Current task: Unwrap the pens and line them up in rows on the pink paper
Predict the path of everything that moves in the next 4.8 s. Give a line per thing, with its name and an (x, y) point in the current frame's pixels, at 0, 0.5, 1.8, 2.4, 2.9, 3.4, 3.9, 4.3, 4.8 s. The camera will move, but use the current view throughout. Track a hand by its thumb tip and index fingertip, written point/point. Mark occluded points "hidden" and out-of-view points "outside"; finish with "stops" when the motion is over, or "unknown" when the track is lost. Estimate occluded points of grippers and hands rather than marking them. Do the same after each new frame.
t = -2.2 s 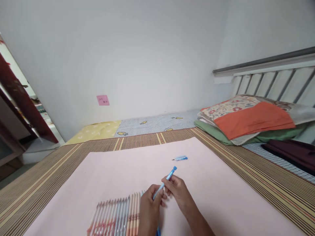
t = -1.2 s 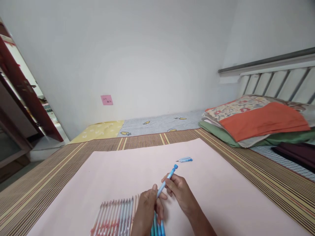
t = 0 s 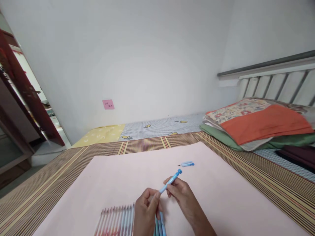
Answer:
blue pen upper barrel with clicker: (175, 176) (174, 179) (146, 204) (135, 205) (140, 204) (143, 204) stops
light blue pen lower barrel: (163, 189) (157, 188) hidden (140, 183) (145, 184) (146, 185) (144, 185) (142, 185) (147, 185)
white pen refill: hidden hidden hidden (145, 172) (151, 173) (152, 175) (150, 175) (149, 175) (153, 175)
left hand: (159, 189)/(161, 199) (152, 187)/(155, 192) unknown
right hand: (167, 184)/(164, 184) (165, 184)/(162, 182) (144, 195)/(141, 212) (166, 188)/(167, 185) (170, 181)/(169, 177) (155, 188)/(157, 192) (148, 200)/(143, 203) (149, 203)/(147, 210) (150, 198)/(148, 201)

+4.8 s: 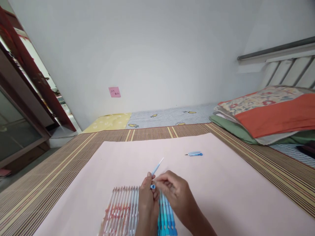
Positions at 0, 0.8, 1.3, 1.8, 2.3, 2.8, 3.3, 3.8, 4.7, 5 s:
blue pen upper barrel with clicker: (153, 187) (158, 190) (158, 189) (155, 188) stops
light blue pen lower barrel: (155, 170) (167, 173) (177, 171) (195, 159) (194, 157) stops
white pen refill: (161, 161) (199, 170) (191, 168) (203, 155) (201, 156) (201, 154) (209, 150) (195, 158) stops
left hand: (150, 171)/(154, 178) (164, 174)/(167, 181) (163, 172)/(166, 177) (160, 171)/(163, 175) (160, 172)/(163, 176) (162, 173)/(163, 176) (160, 172)/(162, 176) stops
right hand: (160, 181)/(157, 184) (200, 158)/(196, 160) (183, 169)/(182, 170) (202, 160)/(199, 158) (200, 156)/(199, 157) (201, 155)/(199, 156) (207, 150)/(204, 154) (199, 158)/(200, 159) (206, 158)/(205, 159) (205, 156)/(204, 159)

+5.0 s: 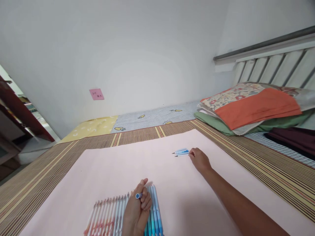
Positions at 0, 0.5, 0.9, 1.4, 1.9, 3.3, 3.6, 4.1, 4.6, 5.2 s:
blue pen upper barrel with clicker: (138, 196) (138, 196) (138, 196) (139, 195) (139, 196) (139, 194) (147, 193) (187, 158) stops
left hand: (145, 177)/(147, 181) (145, 177)/(147, 181) (146, 178)/(148, 181) (145, 178)/(148, 180) (146, 178)/(148, 180) (146, 179)/(146, 183) (150, 181)/(148, 190) (149, 179)/(153, 180) stops
right hand: (191, 153)/(191, 156) (191, 153)/(191, 155) (187, 155)/(188, 154) (188, 154)/(188, 153) (187, 151)/(180, 149) (157, 176)/(153, 172) (147, 198)/(143, 198) (187, 160)/(186, 161) (192, 155)/(188, 154) (190, 156)/(192, 155)

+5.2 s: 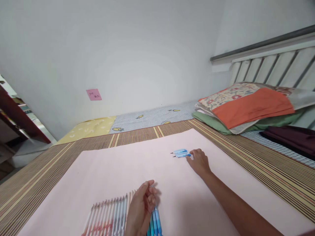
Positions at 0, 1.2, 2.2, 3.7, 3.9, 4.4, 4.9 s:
blue pen upper barrel with clicker: (159, 226) (159, 226) (159, 226) (167, 190) (166, 168) (167, 169) (167, 165)
light blue pen lower barrel: (155, 200) (155, 200) (155, 200) (154, 196) (156, 182) (154, 187) (156, 185)
left hand: (147, 181)/(153, 181) (147, 180)/(151, 181) (119, 182)/(119, 182) (157, 193)/(159, 200) (154, 185)/(156, 193) (159, 186)/(156, 188) (158, 185)/(159, 188)
right hand: (188, 155)/(190, 154) (189, 155)/(188, 152) (158, 206)/(159, 205) (164, 190)/(160, 193) (172, 166)/(172, 159) (156, 173)/(157, 177) (162, 169)/(156, 175)

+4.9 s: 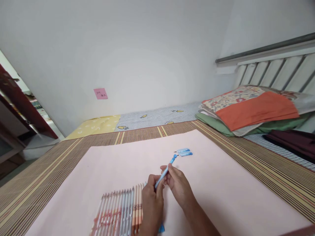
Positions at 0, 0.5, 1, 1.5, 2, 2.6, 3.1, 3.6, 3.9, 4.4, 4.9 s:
blue pen upper barrel with clicker: (172, 162) (171, 162) (170, 160) (170, 162) (172, 164) (171, 163) (171, 162) (166, 160) (154, 163) (140, 169) (138, 167)
light blue pen lower barrel: (161, 178) (160, 179) (162, 175) (164, 178) (160, 180) (160, 180) (165, 177) (162, 185) (162, 188) (151, 182) (149, 181)
left hand: (163, 179)/(164, 182) (162, 178)/(163, 182) (163, 176)/(163, 183) (161, 177)/(163, 187) (162, 178)/(162, 185) (162, 180)/(163, 181) (163, 179)/(169, 189) (160, 178)/(169, 190) (150, 175)/(153, 171) (149, 177)/(153, 176) (148, 174)/(151, 174)
right hand: (167, 164)/(161, 170) (164, 167)/(160, 172) (163, 167)/(160, 172) (164, 170)/(160, 175) (165, 165)/(162, 172) (164, 166)/(161, 172) (166, 167)/(162, 176) (161, 175)/(156, 179) (156, 178)/(155, 187) (154, 183)/(150, 193) (147, 181)/(150, 194)

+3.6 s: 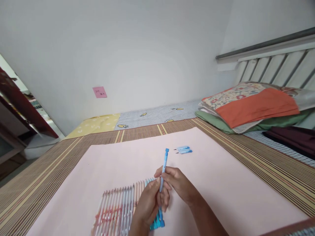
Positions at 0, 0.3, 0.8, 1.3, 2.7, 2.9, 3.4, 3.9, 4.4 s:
blue pen upper barrel with clicker: (166, 157) (154, 161) (140, 167) (138, 165) (172, 161) stops
light blue pen lower barrel: (162, 182) (162, 185) (151, 179) (149, 178) (164, 175) (163, 184) (164, 179) (164, 175) (160, 177)
left hand: (160, 176)/(169, 187) (150, 173)/(153, 169) (149, 174)/(153, 173) (148, 171)/(151, 171) (163, 176)/(163, 192) (161, 176)/(163, 195) (159, 173)/(166, 193) (159, 173)/(165, 184) (164, 175)/(164, 179)
right hand: (161, 172)/(156, 176) (156, 175)/(155, 184) (154, 180)/(150, 190) (147, 179)/(150, 191) (164, 167)/(163, 174) (166, 170)/(163, 175) (166, 167)/(164, 171) (168, 166)/(164, 168) (164, 164)/(166, 170)

